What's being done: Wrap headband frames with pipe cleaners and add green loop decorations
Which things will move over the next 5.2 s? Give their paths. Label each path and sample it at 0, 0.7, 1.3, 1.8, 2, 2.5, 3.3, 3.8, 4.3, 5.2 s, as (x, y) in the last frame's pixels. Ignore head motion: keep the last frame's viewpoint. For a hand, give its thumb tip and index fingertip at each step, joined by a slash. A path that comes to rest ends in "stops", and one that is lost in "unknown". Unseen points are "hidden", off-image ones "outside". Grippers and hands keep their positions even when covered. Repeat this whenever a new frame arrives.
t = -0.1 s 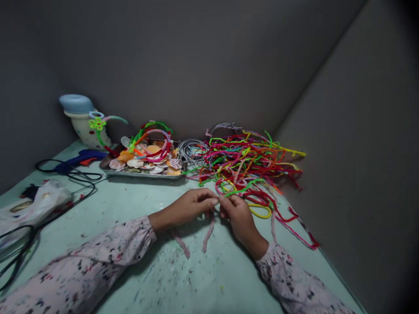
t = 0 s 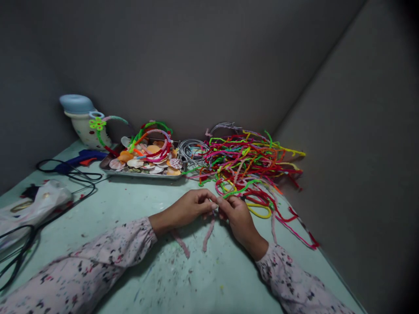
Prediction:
green pipe cleaner: (226, 197) (223, 199) (221, 201) (218, 200) (217, 200) (216, 200) (199, 210) (199, 216) (193, 223) (190, 228)
left hand: (218, 205)/(219, 206) (218, 206)/(216, 211) (217, 200)/(215, 212) (217, 203)/(215, 209) (216, 203)/(213, 209) (209, 203)/(210, 206) (215, 201)/(212, 207) (218, 206)/(213, 210) (219, 205)/(211, 213) (215, 205)/(210, 210)
right hand: (218, 197)/(220, 209) (227, 191)/(227, 201) (225, 192)/(226, 202) (225, 195)/(222, 192) (226, 193)/(224, 200) (224, 191)/(226, 204) (227, 191)/(224, 190) (230, 188)/(228, 198) (218, 197)/(217, 203) (226, 190)/(228, 199)

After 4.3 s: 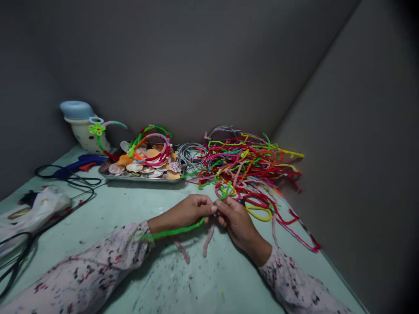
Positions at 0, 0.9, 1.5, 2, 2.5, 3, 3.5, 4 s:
green pipe cleaner: (193, 227) (190, 232) (185, 216) (186, 227) (183, 214) (182, 214) (183, 210) (181, 210)
left hand: (219, 208)/(211, 217) (215, 209)/(210, 213) (215, 209)/(209, 214) (215, 212)/(210, 217) (214, 210)/(208, 213) (212, 207)/(207, 210) (211, 207)/(207, 210) (211, 203)/(205, 207)
right hand: (217, 200)/(217, 207) (225, 193)/(228, 203) (232, 192)/(232, 195) (232, 193)/(233, 197) (234, 191)/(232, 191) (236, 192)/(238, 199) (239, 194)/(243, 200) (237, 190)/(231, 193)

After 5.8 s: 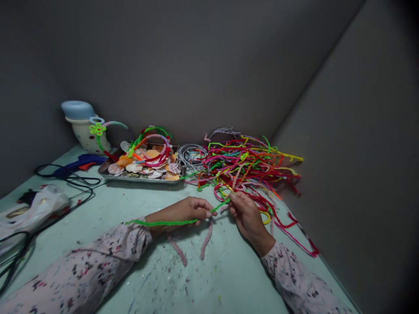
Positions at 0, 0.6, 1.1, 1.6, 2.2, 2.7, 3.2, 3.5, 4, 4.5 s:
green pipe cleaner: (183, 222) (183, 224) (182, 222) (187, 225) (193, 223) (194, 223) (195, 224) (200, 221) (206, 223) (214, 218)
right hand: (231, 195)/(233, 200) (232, 195)/(233, 199) (224, 198)/(221, 199) (228, 195)/(229, 203) (233, 191)/(233, 199) (234, 191)/(232, 197) (231, 194)/(228, 198) (232, 192)/(229, 195) (236, 191)/(232, 193) (239, 190)/(237, 191)

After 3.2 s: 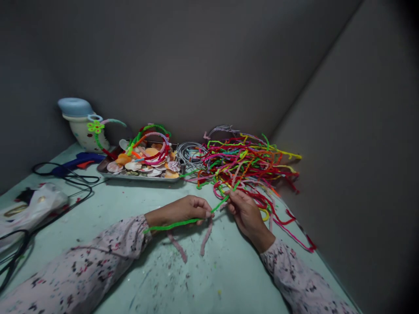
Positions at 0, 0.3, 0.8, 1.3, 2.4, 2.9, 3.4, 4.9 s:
green pipe cleaner: (195, 221) (200, 218) (205, 220) (213, 215) (219, 210) (223, 205) (223, 196) (226, 199)
left hand: (214, 215)/(211, 218) (214, 210)/(211, 217) (215, 218)/(212, 220) (214, 221)/(214, 220) (215, 222)/(214, 221) (215, 225)/(212, 225) (211, 211)/(214, 213) (211, 216)/(208, 218)
right hand: (230, 192)/(228, 195) (232, 190)/(228, 192) (235, 188)/(231, 190) (238, 187)/(237, 188) (232, 192)/(230, 195) (238, 187)/(237, 190) (241, 185)/(241, 188) (248, 183)/(249, 186)

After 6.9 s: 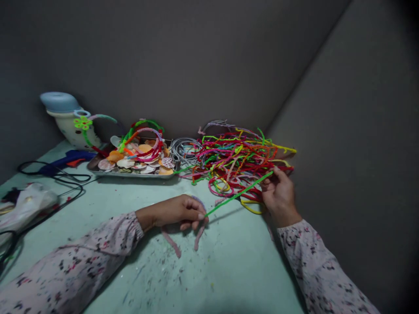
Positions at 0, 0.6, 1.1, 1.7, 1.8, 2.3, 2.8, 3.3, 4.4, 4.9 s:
green pipe cleaner: (238, 194) (242, 194) (229, 182) (245, 186) (248, 186) (218, 196) (215, 189) (235, 221) (213, 248) (218, 246)
left hand: (207, 218)/(206, 225) (209, 219)/(199, 227) (205, 204)/(203, 211) (206, 203)/(206, 207) (206, 200)/(206, 202) (211, 200)/(214, 199) (207, 190)/(207, 190) (204, 183)/(201, 186) (207, 188)/(207, 191) (204, 187)/(208, 191)
right hand: (273, 167)/(276, 170) (280, 166)/(283, 171) (233, 185)/(233, 182) (218, 204)/(213, 199) (219, 201)/(214, 196) (224, 199)/(221, 198) (221, 191)/(219, 193) (213, 185)/(213, 189) (206, 185)/(207, 186) (207, 185)/(207, 182)

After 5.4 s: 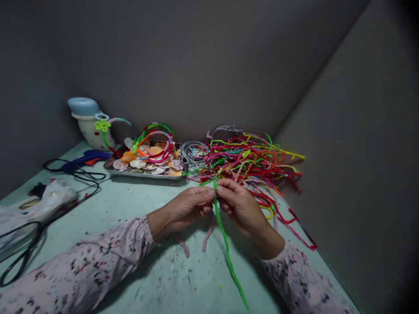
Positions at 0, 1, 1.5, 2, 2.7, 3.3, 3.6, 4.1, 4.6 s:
green pipe cleaner: (227, 246) (229, 246) (222, 249) (217, 247) (209, 249) (210, 251) (187, 253) (192, 250) (203, 253)
left hand: (216, 193)/(218, 198) (216, 196)/(218, 196) (213, 199)/(215, 197) (214, 199)/(213, 197) (214, 200)/(210, 203) (213, 200)/(209, 204) (212, 202)/(207, 204) (213, 199)/(211, 199) (215, 202)/(218, 200)
right hand: (217, 187)/(217, 187) (217, 187)/(216, 189) (216, 189)/(217, 191) (216, 188)/(216, 191) (215, 199)/(209, 190) (220, 199)/(210, 185) (223, 202)/(208, 195) (215, 194)/(213, 186) (214, 196)/(215, 192)

